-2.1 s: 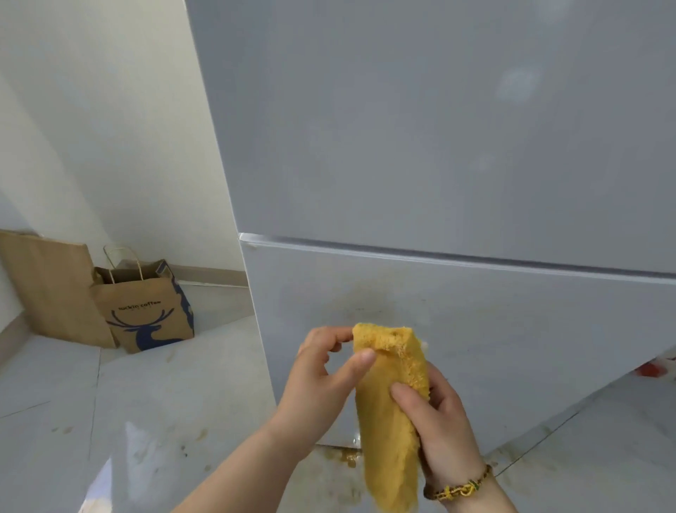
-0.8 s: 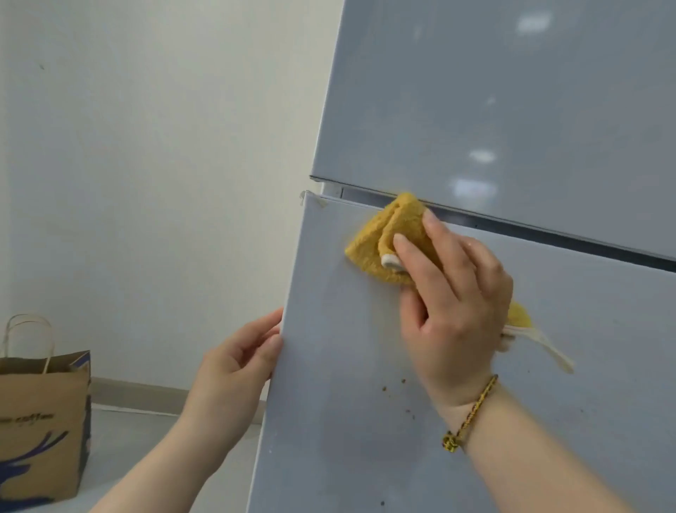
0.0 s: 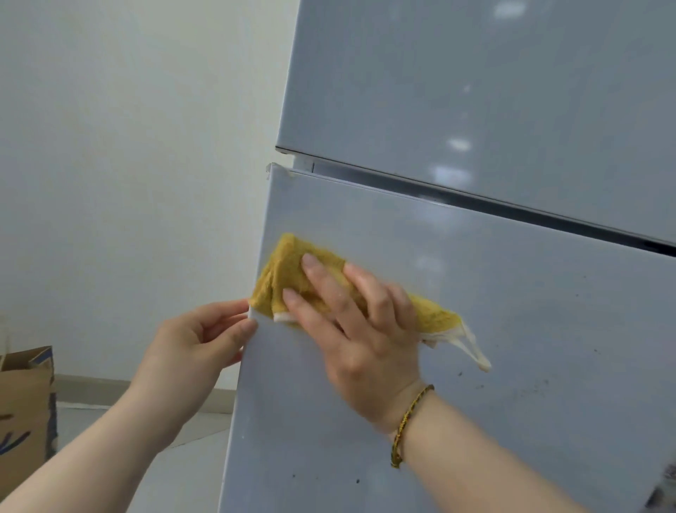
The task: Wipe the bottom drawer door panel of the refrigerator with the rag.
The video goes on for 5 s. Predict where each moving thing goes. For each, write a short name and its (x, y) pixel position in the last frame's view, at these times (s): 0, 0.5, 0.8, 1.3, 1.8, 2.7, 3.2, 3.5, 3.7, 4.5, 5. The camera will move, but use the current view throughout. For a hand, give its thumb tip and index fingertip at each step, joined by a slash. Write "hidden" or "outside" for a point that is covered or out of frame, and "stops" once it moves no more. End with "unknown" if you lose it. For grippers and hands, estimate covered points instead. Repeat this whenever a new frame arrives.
yellow rag: (322, 288) (392, 228) (390, 303) (363, 345) (440, 330) (520, 303) (490, 355) (631, 291) (548, 338) (614, 300) outside
left hand: (250, 316)/(260, 303) (251, 315)/(261, 304) (253, 318)/(254, 288) (256, 326)/(251, 284) (367, 367)/(351, 317) (378, 366)/(351, 317) (388, 369)/(352, 316) (387, 368)/(352, 317) (411, 398)/(407, 337) (471, 376)/(453, 328) (474, 379)/(450, 328)
right hand: (319, 300)/(287, 280) (399, 245)/(371, 220) (385, 305)/(355, 301) (359, 358)/(331, 354) (442, 341)/(413, 324) (545, 306)/(504, 290) (503, 364)/(470, 348) (629, 319)/(647, 272) (549, 363)/(546, 324) (604, 317)/(622, 282) outside

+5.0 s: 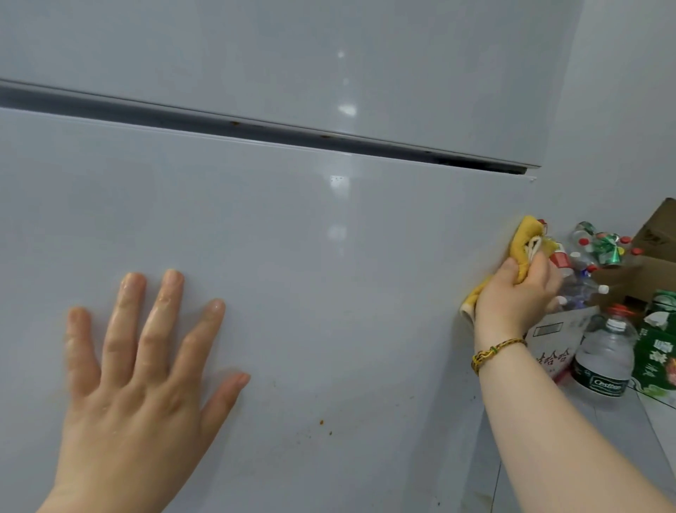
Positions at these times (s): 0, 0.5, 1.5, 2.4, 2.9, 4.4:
yellow rag: (520, 254) (448, 230) outside outside (51, 362) (286, 412)
left hand: (239, 349)/(204, 293) (173, 371)/(159, 292) outside outside outside outside/(101, 479)
right hand: (516, 261)/(541, 244) (432, 242)/(450, 205) outside outside (55, 365)/(12, 361) (302, 428)/(272, 409)

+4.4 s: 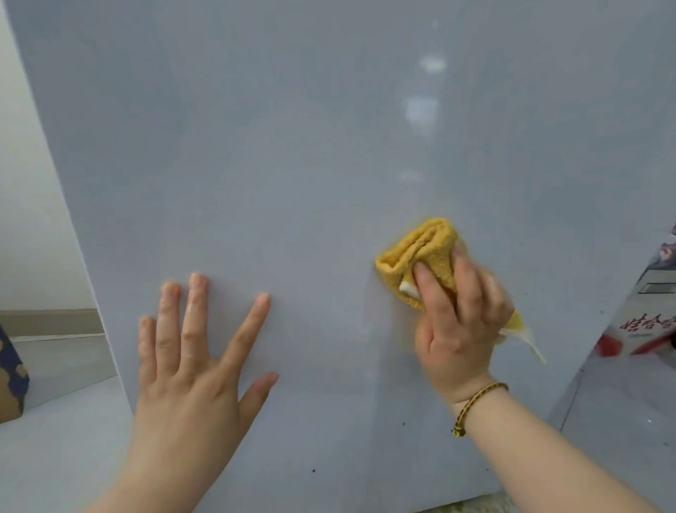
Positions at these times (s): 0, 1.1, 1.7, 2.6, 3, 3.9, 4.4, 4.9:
yellow rag: (426, 264) (606, 289) (641, 297) (411, 342) (366, 239) (197, 419) (267, 419) (338, 401)
left hand: (276, 354)/(267, 284) (345, 365)/(344, 298) (345, 361)/(341, 299) (342, 362)/(334, 300) (206, 383)/(144, 291) (76, 413)/(67, 320) (153, 430)/(124, 335) (233, 427)/(218, 355)
right hand: (438, 284)/(415, 257) (590, 302)/(629, 279) (639, 303)/(672, 286) (414, 361)/(416, 329) (369, 271)/(359, 227) (166, 435)/(145, 428) (248, 434)/(222, 428) (340, 405)/(309, 397)

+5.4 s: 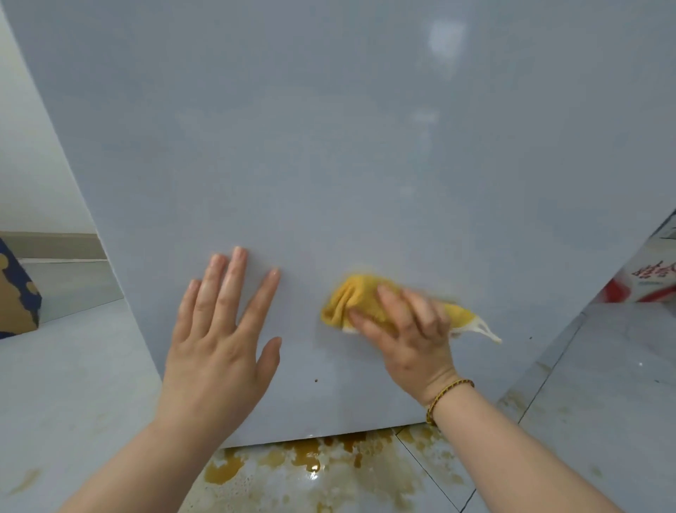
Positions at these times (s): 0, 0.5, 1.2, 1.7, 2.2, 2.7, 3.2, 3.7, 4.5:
yellow rag: (375, 304) (497, 334) (540, 337) (527, 361) (462, 302) (399, 261) (266, 327) (228, 405) (237, 414)
left hand: (279, 328)/(267, 261) (318, 336)/(305, 278) (329, 352)/(351, 292) (314, 351)/(317, 292) (304, 364)/(315, 303) (166, 374)/(95, 298) (147, 402)/(143, 324) (126, 417)/(133, 329) (150, 420)/(141, 324)
right hand: (383, 310)/(351, 296) (488, 332)/(517, 325) (539, 336)/(559, 331) (531, 359)/(553, 357) (443, 306)/(471, 280) (411, 285)/(401, 251) (287, 332)/(261, 323) (217, 413)/(201, 407) (213, 426)/(205, 428)

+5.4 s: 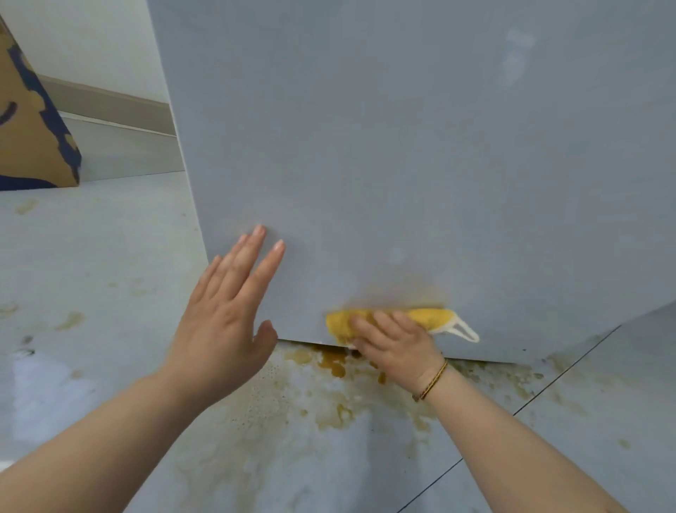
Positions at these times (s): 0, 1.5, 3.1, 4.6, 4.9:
yellow rag: (382, 323) (507, 348) (256, 334) (269, 346) (291, 374)
left hand: (268, 317)/(279, 240) (359, 319)/(383, 260) (215, 306)/(187, 208) (231, 295)/(223, 278) (291, 427)/(295, 326)
right hand: (361, 325)/(353, 327) (521, 350)/(534, 354) (228, 336)/(241, 330) (282, 331)/(279, 330) (318, 309)/(292, 315)

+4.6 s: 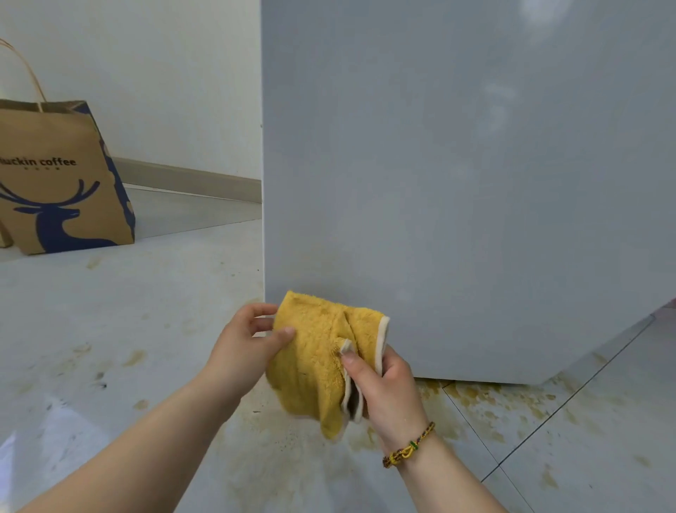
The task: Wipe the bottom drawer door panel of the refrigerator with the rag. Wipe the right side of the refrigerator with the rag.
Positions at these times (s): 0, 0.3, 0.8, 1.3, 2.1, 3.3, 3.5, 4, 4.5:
yellow rag: (325, 358) (345, 376) (300, 389) (320, 258) (257, 366) (495, 37) hidden hidden hidden
left hand: (293, 322)/(286, 309) (352, 409)/(344, 341) (321, 386)/(308, 365) (259, 262)/(269, 235) (229, 259)/(245, 251) (527, 37)/outside unknown
right hand: (336, 345)/(335, 343) (359, 329)/(341, 333) (302, 403)/(313, 355) (335, 262)/(314, 256) (265, 359)/(253, 350) (475, 76)/(532, 23) unknown

